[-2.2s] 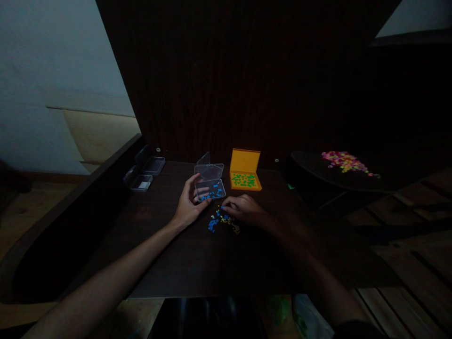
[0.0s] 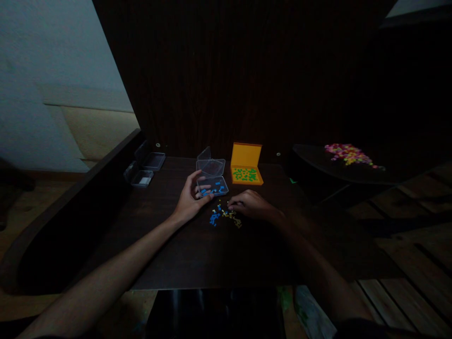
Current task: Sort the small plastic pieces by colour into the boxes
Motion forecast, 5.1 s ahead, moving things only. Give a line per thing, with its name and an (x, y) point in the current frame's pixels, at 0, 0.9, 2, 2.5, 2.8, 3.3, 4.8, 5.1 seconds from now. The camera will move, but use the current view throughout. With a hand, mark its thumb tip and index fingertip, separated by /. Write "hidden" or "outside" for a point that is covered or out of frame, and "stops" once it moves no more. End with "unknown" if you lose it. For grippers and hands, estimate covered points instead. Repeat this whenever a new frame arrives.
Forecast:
left hand: (214, 196)/(202, 172) (214, 196)/(202, 172) (214, 197)/(203, 173) (215, 197)/(203, 174) (215, 198)/(204, 174) (215, 198)/(204, 175) (219, 202)/(210, 178) (219, 201)/(209, 176)
right hand: (230, 208)/(227, 209) (232, 208)/(230, 208) (233, 207)/(232, 209) (235, 212)/(232, 208) (236, 213)/(231, 208) (235, 209)/(233, 207) (215, 194)/(214, 190) (217, 192)/(212, 188)

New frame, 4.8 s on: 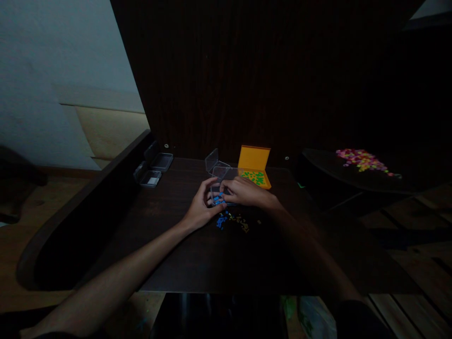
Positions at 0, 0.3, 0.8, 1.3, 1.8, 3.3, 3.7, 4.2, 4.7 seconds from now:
clear plastic box with blue pieces: (224, 189) (224, 189) (218, 181) stops
left hand: (227, 205)/(218, 181) (227, 205)/(217, 179) (220, 196)/(208, 173) (221, 197)/(209, 173) (223, 200)/(211, 176) (222, 200)/(211, 175) (220, 196)/(208, 174) (220, 197)/(207, 174) (222, 199)/(211, 175)
right hand: (222, 197)/(222, 192) (225, 195)/(220, 191) (232, 215)/(230, 214) (228, 214)/(227, 213) (232, 193)/(230, 192) (234, 197)/(226, 199) (229, 209)/(226, 211) (229, 209)/(227, 210) (232, 196)/(230, 196)

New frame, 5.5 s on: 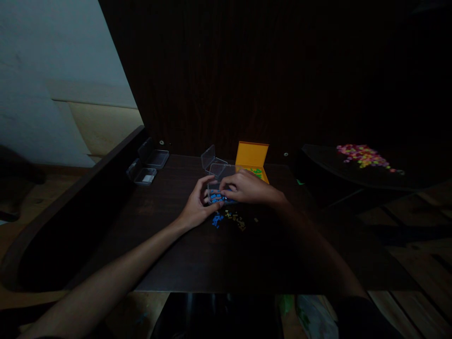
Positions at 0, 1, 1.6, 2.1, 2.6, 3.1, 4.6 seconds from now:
clear plastic box with blue pieces: (222, 186) (208, 175) (207, 175) (209, 175) (221, 185) stops
left hand: (225, 203)/(215, 178) (211, 190)/(198, 168) (210, 189)/(198, 168) (212, 190)/(200, 169) (222, 202)/(213, 177) stops
right hand: (224, 193)/(221, 194) (235, 211)/(231, 214) (234, 208)/(232, 212) (238, 198)/(235, 199) (232, 192)/(228, 191) (232, 190)/(226, 194) (232, 189)/(227, 190)

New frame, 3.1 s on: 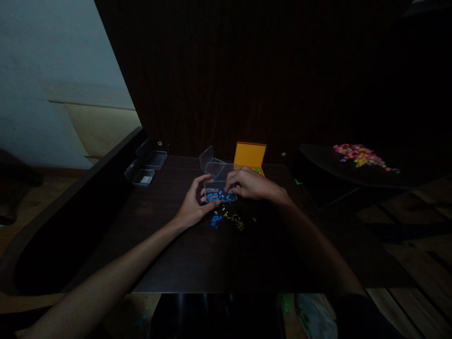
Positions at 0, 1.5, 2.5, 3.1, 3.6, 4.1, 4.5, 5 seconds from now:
clear plastic box with blue pieces: (220, 186) (218, 185) (209, 179) (210, 180) (214, 183) (218, 186) (217, 184) (215, 182)
left hand: (221, 203)/(212, 177) (220, 202)/(210, 177) (213, 194)/(203, 174) (213, 193)/(203, 174) (216, 197)/(207, 177) (220, 202)/(212, 179) (218, 200)/(210, 178) (217, 198)/(208, 176)
right hand: (230, 190)/(225, 194) (231, 189)/(225, 190) (219, 210)/(219, 214) (219, 211)/(218, 213) (229, 190)/(228, 192) (230, 188)/(228, 191) (233, 188)/(224, 189) (232, 199)/(226, 201)

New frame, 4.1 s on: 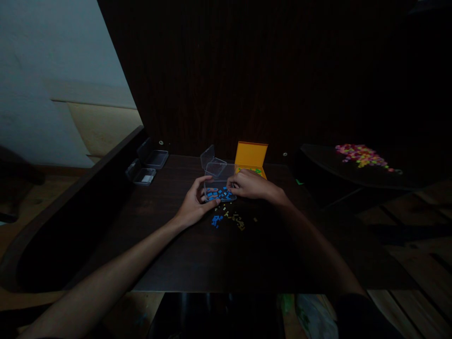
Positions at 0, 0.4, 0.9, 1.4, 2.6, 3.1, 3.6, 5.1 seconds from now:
left hand: (221, 201)/(213, 179) (219, 200)/(211, 178) (218, 198)/(209, 176) (215, 195)/(206, 174) (220, 202)/(212, 178) stops
right hand: (231, 188)/(229, 191) (234, 188)/(225, 189) (233, 199)/(227, 201) (221, 220)/(218, 220) (231, 187)/(226, 186) (229, 183)/(225, 183) (230, 196)/(227, 194) (228, 188)/(224, 187)

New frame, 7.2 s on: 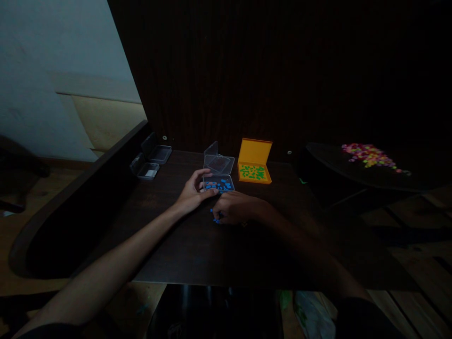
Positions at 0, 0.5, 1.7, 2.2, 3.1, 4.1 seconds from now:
right hand: (221, 221)/(219, 222) (223, 226)/(218, 222) (227, 187)/(225, 187) (228, 187)/(225, 185) (223, 186)/(222, 187) (226, 187)/(223, 189)

